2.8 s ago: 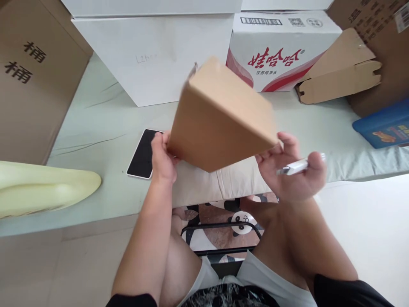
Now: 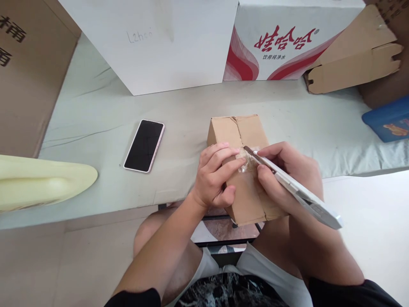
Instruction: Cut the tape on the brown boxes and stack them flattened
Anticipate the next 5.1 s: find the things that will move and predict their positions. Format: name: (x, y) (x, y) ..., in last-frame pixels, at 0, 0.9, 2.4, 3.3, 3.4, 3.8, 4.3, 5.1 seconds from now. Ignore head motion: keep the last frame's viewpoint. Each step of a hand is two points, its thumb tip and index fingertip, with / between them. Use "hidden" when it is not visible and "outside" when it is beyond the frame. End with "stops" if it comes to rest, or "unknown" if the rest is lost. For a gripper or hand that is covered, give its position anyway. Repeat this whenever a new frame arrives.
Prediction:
white utility knife: (293, 187) (293, 185) (302, 185) (308, 182) (310, 181) (311, 176) (318, 174) (319, 174)
right hand: (260, 167)/(259, 162) (263, 169)/(259, 163) (265, 169)/(261, 166) (265, 169)/(262, 167) (266, 169)/(264, 168) (266, 165)/(262, 165) (272, 167)/(267, 167) (270, 170)/(265, 170)

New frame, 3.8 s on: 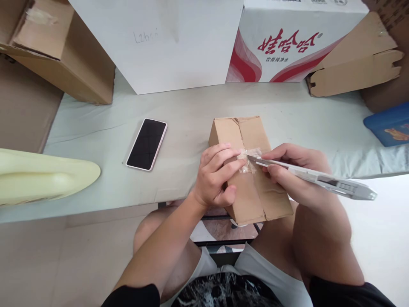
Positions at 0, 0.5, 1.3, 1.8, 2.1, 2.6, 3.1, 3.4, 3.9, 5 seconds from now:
small brown cardboard box: (248, 170) (251, 170) (251, 170) (253, 169) (253, 169) (252, 169) (252, 167) (248, 167) (258, 155) (248, 158)
white utility knife: (310, 177) (317, 176) (318, 176) (320, 179) (330, 179) (353, 199) (374, 205) (290, 204) (343, 184) (331, 195)
left hand: (236, 190)/(247, 164) (236, 189)/(246, 165) (235, 188)/(245, 164) (232, 187)/(244, 162) (232, 187)/(244, 162) (234, 184)/(243, 160) (233, 184)/(240, 159) (237, 182)/(241, 160) (231, 177)/(236, 151) (219, 164)/(227, 160)
right hand: (266, 166)/(262, 166) (272, 167)/(267, 168) (271, 171)/(266, 171) (271, 176)/(269, 177) (280, 177)/(278, 181) (294, 188)/(290, 192) (307, 183)/(297, 173) (260, 218)/(262, 193) (294, 179)/(302, 159) (286, 189)/(292, 175)

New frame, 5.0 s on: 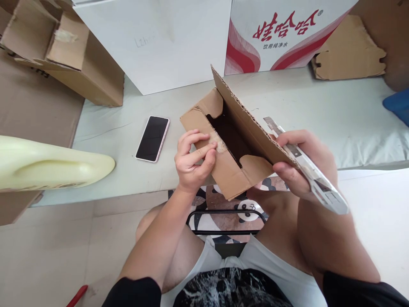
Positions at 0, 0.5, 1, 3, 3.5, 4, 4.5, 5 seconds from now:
small brown cardboard box: (235, 141) (236, 135) (234, 133) (236, 152) (222, 134) (215, 103) (217, 109) (209, 106)
white utility knife: (308, 168) (306, 163) (306, 170) hidden (308, 129) (293, 142) (275, 134) (266, 135)
left hand: (211, 150)/(219, 146) (209, 157)/(220, 144) (208, 162)/(219, 143) (170, 135)/(179, 113) unknown
right hand: (267, 166)/(274, 153) (268, 156)/(271, 146) (265, 155)/(267, 143) unknown

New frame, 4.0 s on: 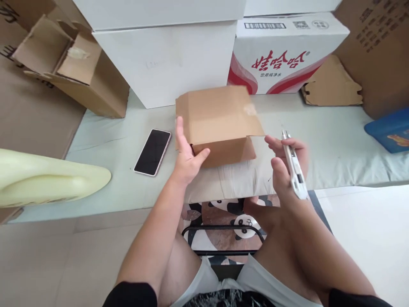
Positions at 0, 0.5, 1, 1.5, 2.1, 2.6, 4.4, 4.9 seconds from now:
small brown cardboard box: (219, 124) (220, 129) (213, 126) (216, 127) (221, 131) (225, 133) hidden (225, 181)
white utility knife: (293, 165) (274, 154) (267, 155) (269, 151) (270, 156) (288, 150) hidden (288, 150)
left hand: (210, 151)/(176, 117) (210, 154)/(186, 121) (204, 149)/(166, 123) (196, 146)/(155, 123) (196, 148)/(158, 120) (175, 146)/(172, 127) unknown
right hand: (270, 157)/(281, 145) (257, 150)/(266, 143) (248, 152)/(260, 144) (248, 151)/(262, 144) (248, 154)/(264, 147) (267, 143)/(277, 146) unknown

